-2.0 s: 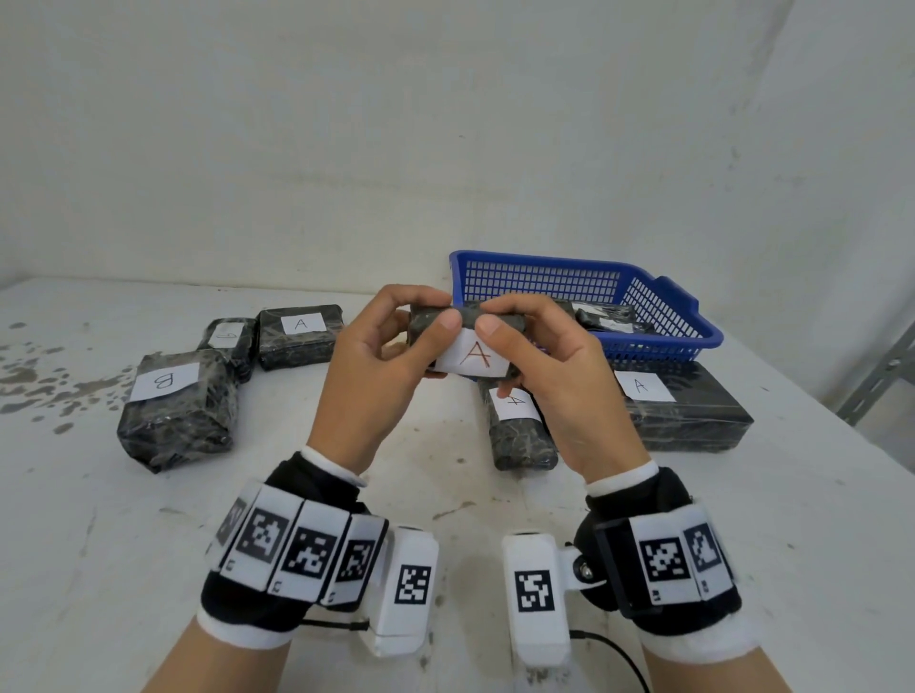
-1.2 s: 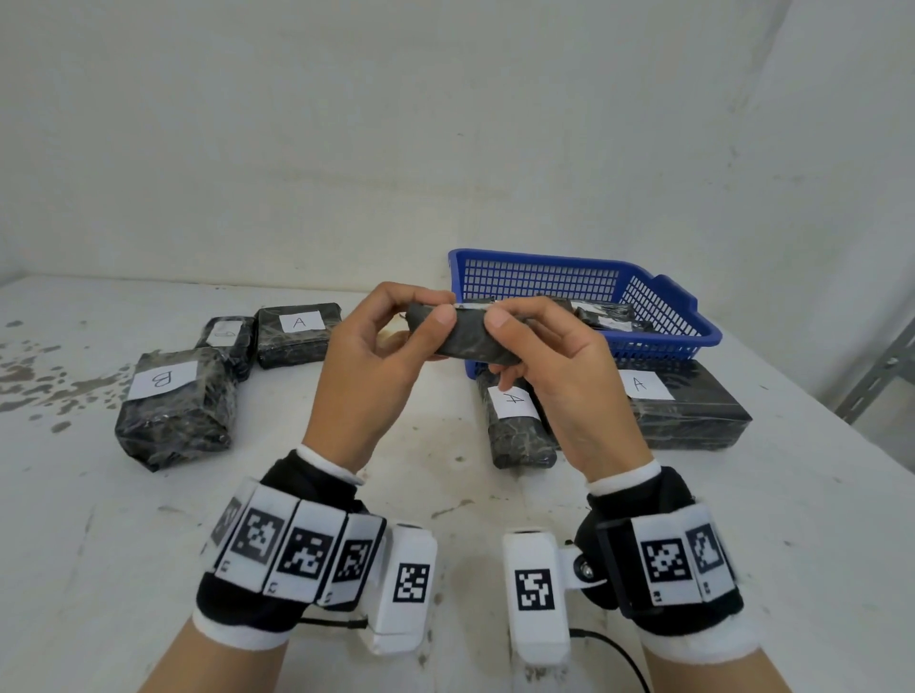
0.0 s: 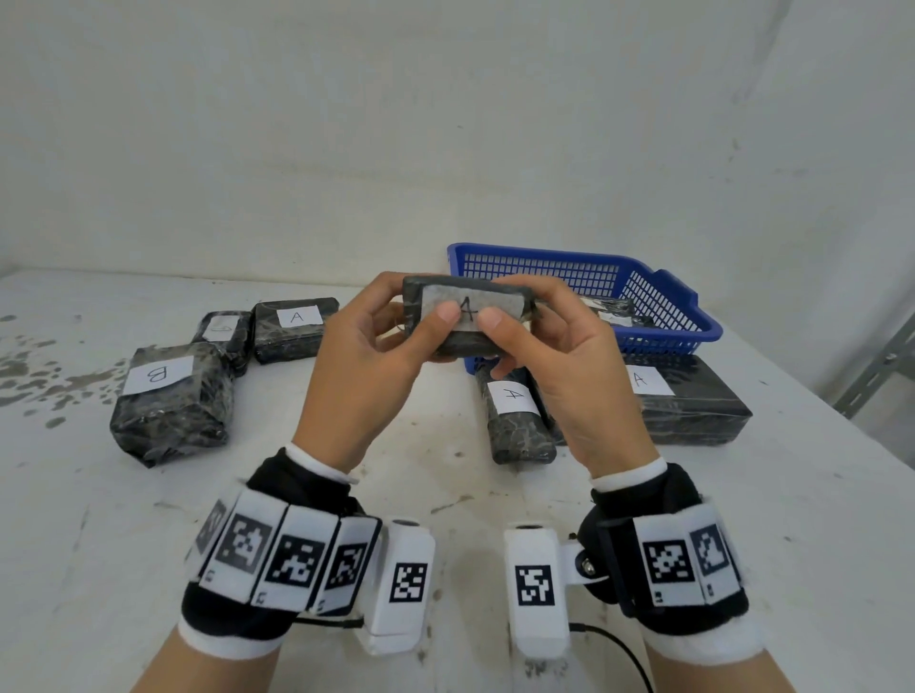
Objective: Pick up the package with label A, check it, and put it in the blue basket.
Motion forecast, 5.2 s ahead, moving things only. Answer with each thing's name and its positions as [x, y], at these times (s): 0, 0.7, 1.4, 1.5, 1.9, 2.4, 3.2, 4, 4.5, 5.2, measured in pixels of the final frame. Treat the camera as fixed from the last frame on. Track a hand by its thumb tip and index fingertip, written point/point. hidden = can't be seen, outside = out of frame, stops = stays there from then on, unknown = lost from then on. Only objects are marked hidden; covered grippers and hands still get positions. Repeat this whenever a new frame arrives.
small black package with red A label: [467, 314] [472, 313] [469, 325] [469, 326] [466, 315] [466, 327] [460, 312] [470, 325] [478, 333] [470, 351]
left hand: [453, 302]/[451, 289] [453, 298]/[444, 269] [451, 299]/[463, 285] [459, 308]/[465, 289] [447, 305]/[440, 266] [432, 294]/[449, 283] [458, 314]/[438, 260] [462, 301]/[462, 290] [476, 315]/[467, 301] [460, 321]/[460, 281]
right hand: [491, 318]/[493, 286] [492, 312]/[506, 266] [501, 303]/[495, 294] [496, 311]/[495, 296] [500, 315]/[503, 261] [496, 323]/[496, 294] [483, 311]/[479, 272] [489, 314]/[479, 303] [496, 313]/[486, 293] [475, 335]/[486, 291]

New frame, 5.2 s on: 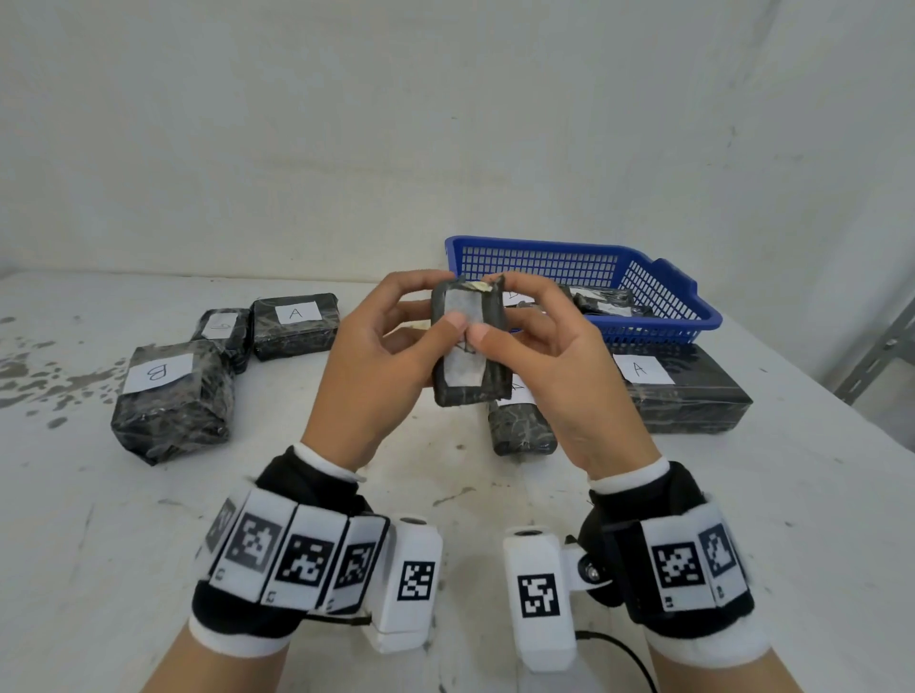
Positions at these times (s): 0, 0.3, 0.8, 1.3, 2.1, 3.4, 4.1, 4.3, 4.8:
small black package with red A label: [469, 343] [465, 335] [467, 325] [466, 323] [472, 326] [449, 315] [528, 205] [528, 233] [516, 274]
left hand: [459, 312]/[457, 272] [460, 313]/[459, 282] [455, 304]/[466, 277] [460, 301]/[461, 292] [462, 321]/[452, 261] [417, 259]/[411, 274] [438, 245]/[427, 240] [450, 245]/[438, 246] [454, 246]/[454, 247]
right hand: [473, 326]/[484, 282] [473, 311]/[480, 276] [484, 313]/[474, 286] [478, 321]/[473, 292] [490, 310]/[495, 265] [456, 338]/[456, 291] [539, 199]/[540, 197] [535, 226]/[533, 219] [526, 269]/[522, 263]

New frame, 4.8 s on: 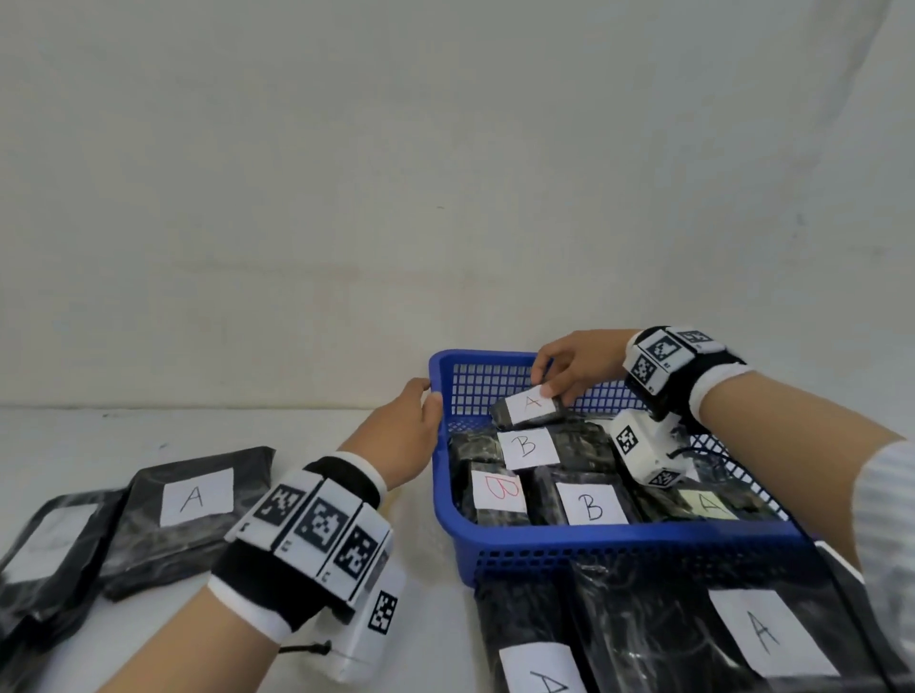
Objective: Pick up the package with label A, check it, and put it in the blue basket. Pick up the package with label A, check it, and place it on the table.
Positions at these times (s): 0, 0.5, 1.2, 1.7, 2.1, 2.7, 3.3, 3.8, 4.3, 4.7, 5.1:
flat square black package with A label: [189, 514] [189, 514] [189, 514] [189, 514] [188, 511] [236, 430] [574, 587] [594, 646] [605, 686] [563, 655] outside
left hand: [440, 385]/[442, 377] [438, 387]/[440, 381] [254, 463]/[288, 523] [136, 604]/[170, 610] [154, 622]/[151, 667] [55, 540]/[159, 542] outside/[402, 485] outside/[411, 544] outside/[417, 605] outside/[378, 633] outside/[392, 596]
right hand: [540, 397]/[535, 388] [545, 406]/[532, 401] [468, 347]/[478, 371] [240, 502]/[282, 508] [200, 524]/[260, 514] [296, 447]/[296, 440] [741, 682]/[722, 484] outside/[738, 544] outside/[744, 587] outside/[709, 588] outside/[767, 542]

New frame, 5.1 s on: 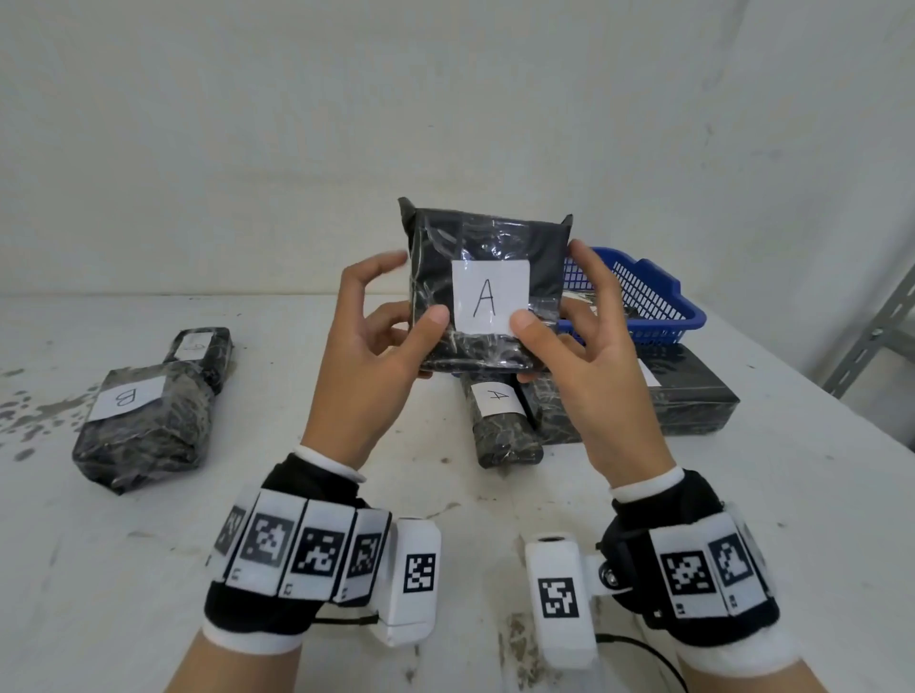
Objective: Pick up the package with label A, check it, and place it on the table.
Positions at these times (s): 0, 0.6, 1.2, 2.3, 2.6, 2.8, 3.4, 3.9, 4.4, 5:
flat square black package with A label: [488, 291] [482, 312] [478, 324] [474, 345] [472, 350] [471, 350] [469, 305] [476, 311] [496, 319] [474, 298]
left hand: [445, 308]/[411, 254] [456, 312]/[411, 236] [442, 297]/[410, 241] [406, 276]/[407, 272] [432, 278]/[409, 269] [459, 289]/[406, 260] [418, 277]/[431, 243] [438, 286]/[445, 273] [475, 302]/[458, 291] [425, 303]/[404, 257]
right hand: [520, 316]/[565, 244] [510, 316]/[554, 252] [505, 308]/[544, 265] [532, 303]/[546, 296] [530, 301]/[557, 267] [509, 310]/[528, 270] [531, 296]/[521, 279] [531, 305]/[511, 293] [501, 330]/[529, 301] [520, 301]/[540, 254]

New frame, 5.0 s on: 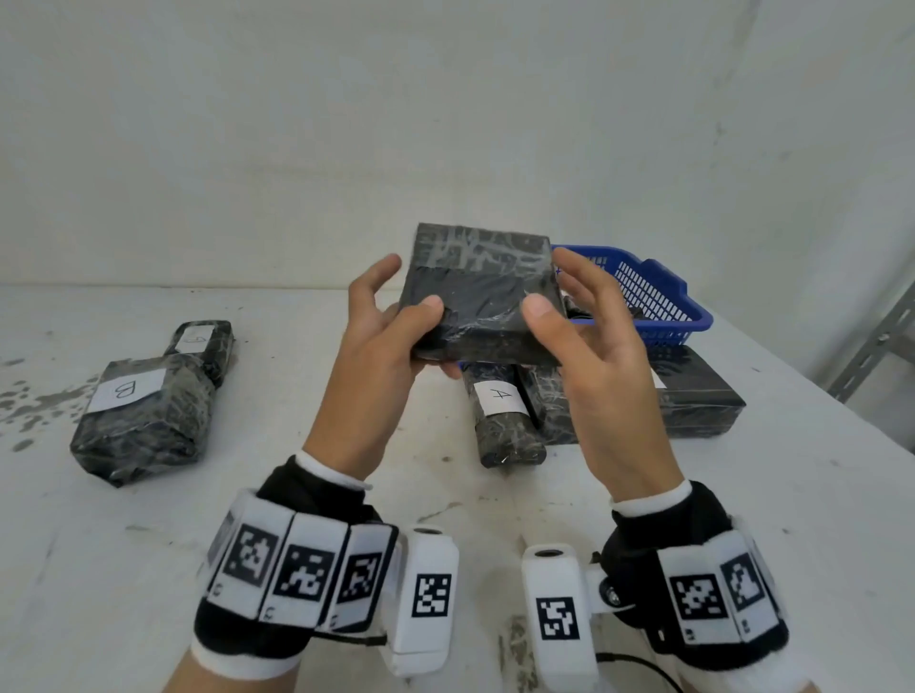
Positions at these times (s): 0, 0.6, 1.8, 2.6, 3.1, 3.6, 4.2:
flat square black package with A label: [482, 294] [491, 280] [488, 312] [489, 337] [480, 341] [481, 349] [482, 300]
left hand: [430, 299]/[410, 252] [457, 307]/[422, 247] [443, 295]/[408, 223] [456, 297]/[430, 255] [424, 277]/[436, 252] [466, 286]/[449, 256] [425, 277]/[441, 262]
right hand: [527, 299]/[548, 252] [514, 318]/[568, 244] [534, 305]/[579, 231] [517, 304]/[563, 244] [545, 305]/[547, 274] [507, 322]/[548, 281] [546, 298]/[537, 281]

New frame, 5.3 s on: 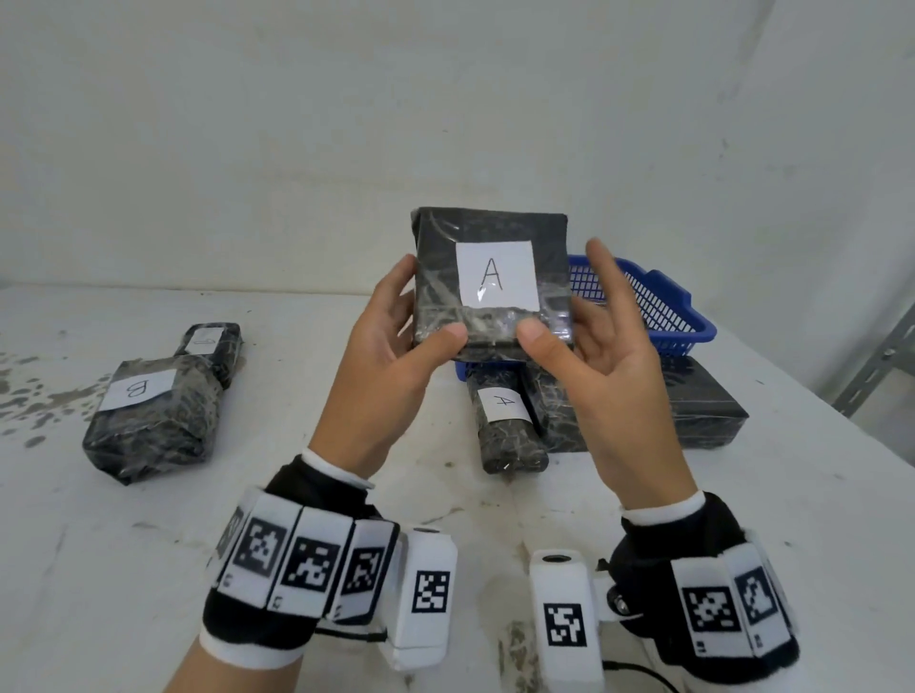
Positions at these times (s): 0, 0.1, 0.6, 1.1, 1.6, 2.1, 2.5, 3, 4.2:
flat square black package with A label: [492, 283] [487, 278] [496, 286] [494, 288] [490, 321] [481, 344] [485, 356] [485, 357] [503, 319]
left hand: [468, 331]/[418, 253] [462, 328]/[418, 245] [462, 306]/[426, 246] [458, 305]/[426, 249] [476, 322]/[417, 261] [453, 309]/[421, 249] [429, 285]/[437, 272] [465, 303]/[439, 271] [469, 311]/[467, 289]
right hand: [523, 332]/[581, 243] [517, 334]/[569, 249] [517, 332]/[571, 269] [537, 318]/[569, 275] [509, 330]/[578, 255] [527, 317]/[550, 268] [539, 309]/[552, 286] [502, 332]/[547, 296] [526, 320]/[549, 307]

